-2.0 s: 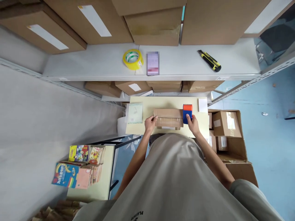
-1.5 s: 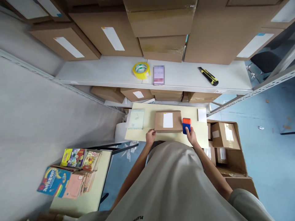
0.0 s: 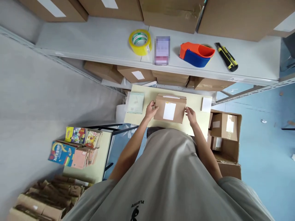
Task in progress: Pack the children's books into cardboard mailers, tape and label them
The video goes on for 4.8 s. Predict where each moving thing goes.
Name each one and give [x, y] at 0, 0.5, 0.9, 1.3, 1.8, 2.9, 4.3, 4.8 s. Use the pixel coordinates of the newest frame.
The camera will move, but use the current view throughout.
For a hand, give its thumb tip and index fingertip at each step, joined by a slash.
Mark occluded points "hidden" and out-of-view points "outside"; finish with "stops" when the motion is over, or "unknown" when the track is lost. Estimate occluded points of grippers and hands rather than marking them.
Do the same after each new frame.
pale green wrapped book pack: [136, 103] [136, 103] [136, 103] [136, 103] [136, 103] [136, 103] [132, 104] [137, 93]
left hand: [157, 106]/[155, 101] [158, 113]/[158, 112] [164, 118]/[158, 105] [155, 109]/[149, 102] [155, 113]/[156, 106] [128, 104]/[128, 103] [125, 100]/[127, 100] [126, 91]/[124, 90]
right hand: [187, 106]/[184, 107] [187, 110]/[184, 111] [173, 114]/[184, 106] [188, 114]/[192, 112] [183, 115]/[183, 116] [142, 111]/[142, 110] unknown

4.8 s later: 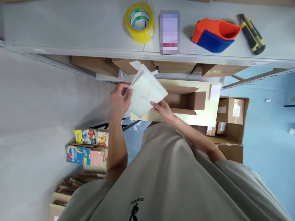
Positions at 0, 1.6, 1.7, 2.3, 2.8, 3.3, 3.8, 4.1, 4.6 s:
pale green wrapped book pack: [146, 91] [175, 100] [175, 100] [175, 104] [180, 102] stops
left hand: [132, 90]/[130, 88] [181, 104]/[177, 102] [180, 104]/[177, 102] [166, 100]/[163, 99] [155, 104]/[151, 99] [171, 110]/[166, 100] [176, 104]/[170, 90] [175, 97]/[172, 84] [169, 99]/[163, 86]
right hand: [148, 101]/[152, 98] [176, 99]/[174, 91] [176, 99]/[174, 91] [175, 103]/[174, 97] [200, 103]/[206, 97] [186, 110]/[194, 102] [192, 105]/[198, 98] [185, 111]/[191, 101] [188, 108]/[191, 100]

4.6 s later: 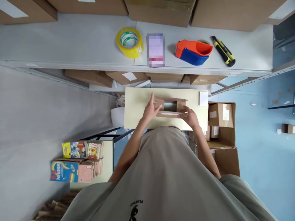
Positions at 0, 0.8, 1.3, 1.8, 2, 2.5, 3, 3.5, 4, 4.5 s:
orange and blue tape dispenser: [194, 52] [194, 52] [194, 52] [191, 55] [181, 83] [161, 108] [150, 115] [146, 118] [144, 118] [151, 106]
left hand: [161, 107]/[155, 95] [153, 107]/[157, 105] [159, 101]/[162, 98] [183, 80]/[188, 77] [172, 99]/[172, 96] [158, 116]/[157, 116] [137, 109]/[142, 106] [136, 111]/[139, 113] [141, 109]/[142, 112] [151, 105]/[149, 108]
right hand: [180, 115]/[182, 107] [181, 108]/[180, 108] [184, 97]/[182, 96] [189, 64]/[193, 56] [176, 90]/[181, 88] [155, 113]/[160, 111] [149, 122]/[158, 115] [148, 127]/[155, 121] [141, 120]/[160, 124] [148, 106]/[160, 104]

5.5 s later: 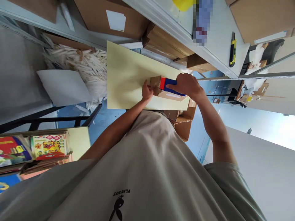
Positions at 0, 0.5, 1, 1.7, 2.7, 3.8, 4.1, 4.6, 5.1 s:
small brown cardboard box with white labels: [167, 90] [168, 89] [169, 89] [167, 89] [168, 88] [168, 88] [169, 90] [162, 85] [154, 83]
orange and blue tape dispenser: [171, 87] [169, 85] [169, 84] [177, 88] [198, 94] [187, 90] [188, 90] [179, 95] hidden
left hand: [154, 85]/[152, 81] [155, 91]/[157, 88] [164, 87]/[164, 80] [161, 91]/[160, 84] [154, 85]/[154, 82] [158, 82]/[153, 83] [159, 83]/[155, 84] [150, 93]/[143, 89] [147, 101]/[143, 98]
right hand: [164, 86]/[175, 80] [161, 84]/[172, 79] [161, 83]/[171, 78] [171, 90]/[179, 86] [195, 94]/[198, 97] [189, 87]/[183, 94] [190, 88]/[185, 94] [178, 98]/[173, 97] unknown

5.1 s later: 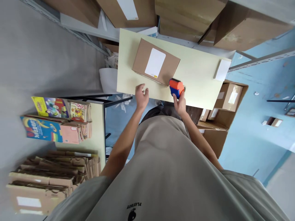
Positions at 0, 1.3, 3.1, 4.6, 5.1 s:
small brown cardboard box with white labels: [156, 63] [156, 63] [157, 61] [159, 65] [153, 71]
orange and blue tape dispenser: hidden [176, 104] [182, 93] [185, 61] [160, 91]
left hand: [148, 85]/[147, 83] [166, 101]/[165, 103] [165, 72]/[164, 75] [167, 78]/[160, 76] [152, 75]/[141, 59]

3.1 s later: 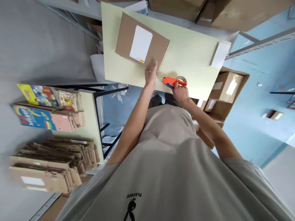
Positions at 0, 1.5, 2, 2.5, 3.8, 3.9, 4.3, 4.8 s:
small brown cardboard box with white labels: [142, 44] [146, 48] [141, 57] [138, 56] [135, 56] stops
orange and blue tape dispenser: [174, 82] [178, 44] [150, 79] [154, 82] [161, 78] [173, 74] [169, 59] hidden
left hand: [153, 57]/[153, 61] [156, 65]/[149, 62] [138, 61]/[125, 42] [157, 57]/[145, 33] [154, 80]/[154, 65] [154, 82]/[155, 66] stops
right hand: [173, 88]/[176, 82] [181, 48]/[177, 49] [156, 82]/[151, 82] [156, 87]/[151, 85] [165, 82]/[161, 79] [175, 78]/[173, 73] [169, 63]/[170, 60] unknown

